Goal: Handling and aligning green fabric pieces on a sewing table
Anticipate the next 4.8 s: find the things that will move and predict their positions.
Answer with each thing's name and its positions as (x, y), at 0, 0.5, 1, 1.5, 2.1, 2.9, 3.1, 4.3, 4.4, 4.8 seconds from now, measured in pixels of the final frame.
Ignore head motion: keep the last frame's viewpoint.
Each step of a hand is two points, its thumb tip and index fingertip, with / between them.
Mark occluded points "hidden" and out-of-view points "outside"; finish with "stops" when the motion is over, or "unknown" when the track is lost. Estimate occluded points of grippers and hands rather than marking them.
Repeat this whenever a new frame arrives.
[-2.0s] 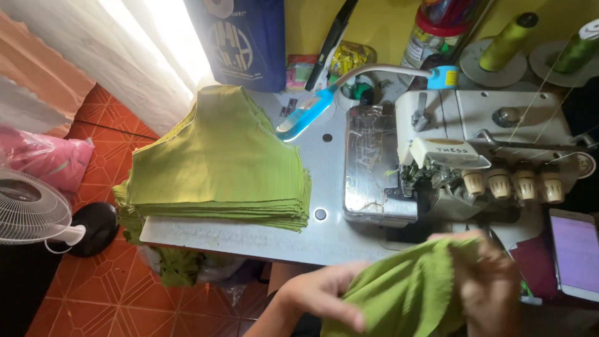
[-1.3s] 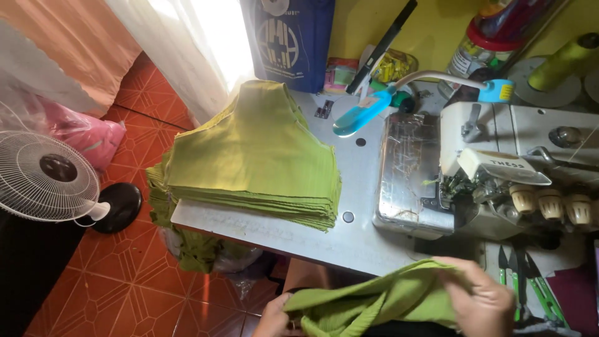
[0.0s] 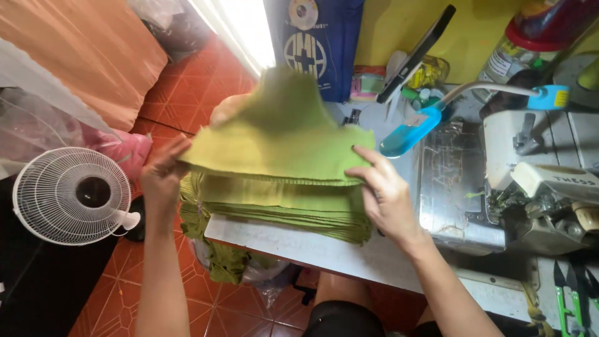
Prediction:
green fabric piece: (279, 140) (265, 169) (258, 164) stops
green smocked fabric piece: hidden hidden outside outside (504, 333) (446, 325) outside outside (496, 330) (444, 315)
left hand: (190, 166)/(189, 145) (203, 188)/(210, 174) unknown
right hand: (366, 181)/(350, 177) (371, 211)/(365, 201) outside outside outside outside outside outside outside/(467, 316) (471, 320)/(453, 296)

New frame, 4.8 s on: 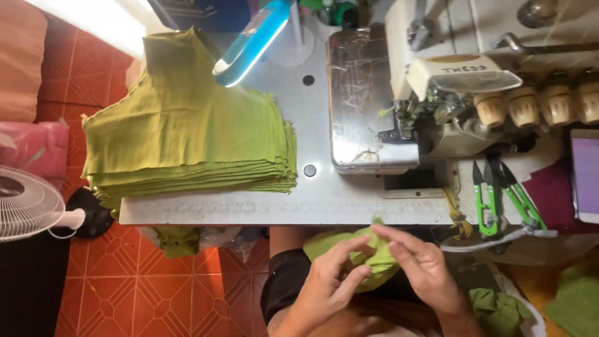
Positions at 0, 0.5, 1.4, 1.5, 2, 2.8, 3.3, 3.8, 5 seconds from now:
green smocked fabric piece: (356, 255) (403, 257) (375, 181) (380, 184) (398, 172) (382, 160) (360, 140) (362, 138) (337, 113)
left hand: (371, 270)/(373, 249) (368, 290)/(359, 273) (357, 117)/(365, 102) (370, 110)/(372, 111) (412, 158)/(406, 118) (398, 93)/(383, 78) (377, 35)/(369, 23) (330, 38)/(317, 60) (409, 170)/(409, 139)
right hand: (392, 247)/(376, 227) (402, 271)/(409, 267) unknown

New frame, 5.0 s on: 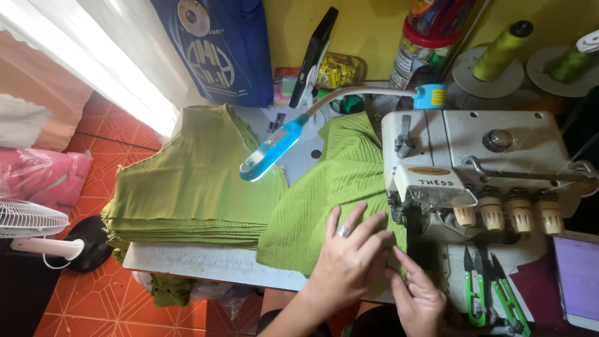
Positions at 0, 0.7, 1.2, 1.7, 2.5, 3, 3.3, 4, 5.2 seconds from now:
green smocked fabric piece: (332, 201) (334, 177) (331, 203) (334, 202) (322, 205) (350, 230) (350, 235) (345, 231) (336, 232)
left hand: (389, 260)/(389, 233) (377, 203)/(373, 170) (349, 199)/(327, 168) (391, 255)/(401, 223) (185, 127)/(166, 135) (340, 228)/(383, 212) (371, 242)/(380, 232) (401, 224)/(387, 218) (380, 220)/(374, 213)
right hand: (389, 273)/(396, 251) (385, 256)/(384, 238) (380, 252)/(364, 254) (403, 273)/(396, 267) (385, 262)/(380, 262) (388, 279)/(398, 258) (385, 275)/(394, 258) (430, 268)/(395, 256) (369, 271)/(371, 283)

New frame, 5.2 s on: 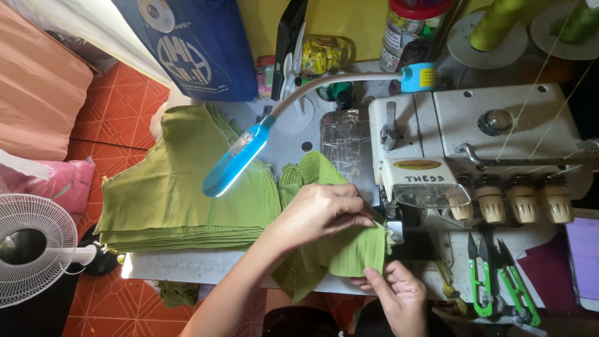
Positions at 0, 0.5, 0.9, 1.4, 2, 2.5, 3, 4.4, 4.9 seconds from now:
green smocked fabric piece: (328, 234) (327, 215) (330, 209) (326, 178) (322, 177) (298, 201) (300, 218) (220, 212) (275, 298)
green thread snips: (515, 284) (515, 284) (515, 284) (515, 284) (522, 279) (389, 237) (449, 273) (524, 269) (524, 269)
left hand: (371, 222)/(365, 214) (374, 249)/(378, 220) (384, 250)/(380, 220) (377, 207)/(357, 186) (351, 145)/(325, 144) (307, 193)/(300, 205) (274, 179)/(286, 171) (275, 266)/(274, 264) (289, 325)/(299, 310)
right hand: (367, 271)/(370, 284) (378, 281)/(381, 291) (403, 271)/(391, 283) (412, 232)/(409, 263) (514, 295)/(531, 281) (388, 242)/(396, 228) (439, 276)/(450, 258) (307, 287)/(295, 266) outside

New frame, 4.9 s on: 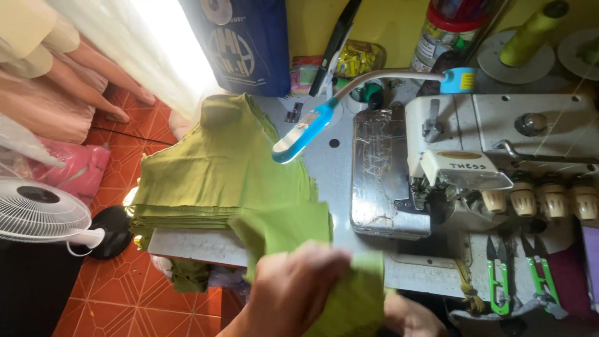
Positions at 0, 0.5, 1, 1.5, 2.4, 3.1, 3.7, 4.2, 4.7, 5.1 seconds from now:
green smocked fabric piece: (318, 257) (386, 255) (394, 253) (386, 233) (375, 209) (379, 195) (374, 210) (370, 197) (371, 183) (368, 167)
left hand: (342, 269)/(349, 259) (405, 211)/(405, 197) (410, 219)/(411, 188) (399, 177)/(397, 150) (374, 106)/(369, 109) (392, 226)/(392, 212) (385, 179)/(383, 161) (399, 236)/(393, 204) (399, 192)/(393, 157) (389, 156)/(384, 124)
right hand: (376, 313)/(338, 309) (395, 307)/(392, 291) (409, 305)/(404, 300) (410, 300)/(406, 307) (424, 262)/(415, 254) (433, 261)/(428, 255) (396, 288)/(394, 283) (401, 304)/(413, 283) (403, 259)/(413, 239) (397, 230)/(397, 209)

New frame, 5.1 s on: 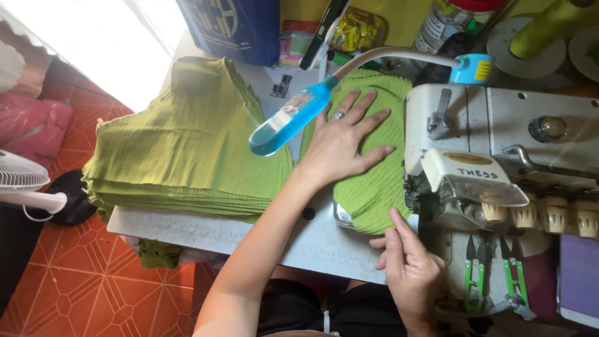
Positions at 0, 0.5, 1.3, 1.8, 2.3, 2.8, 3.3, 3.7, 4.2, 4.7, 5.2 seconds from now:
green smocked fabric piece: (365, 159) (360, 153) (350, 178) (363, 200) (338, 189) (369, 200) (362, 200) (365, 216) (359, 199) (365, 209) (367, 212)
left hand: (390, 148)/(388, 111) (351, 114)/(343, 101) (410, 247)/(418, 215) (394, 193)/(380, 167) (216, 102)/(196, 102) (364, 207)/(414, 192) (376, 247)/(371, 234) (414, 210)/(397, 205) (420, 254)/(411, 236) (415, 203)/(386, 193) (413, 211)/(391, 195)
right hand: (390, 232)/(392, 209) (346, 228)/(372, 203) (414, 265)/(416, 246) (398, 250)/(393, 246) (396, 252)/(389, 244) (395, 251)/(388, 253) (393, 251)/(388, 249) (393, 257)/(395, 247) (402, 257)/(396, 245) (434, 261)/(407, 244) (396, 259)/(393, 259)

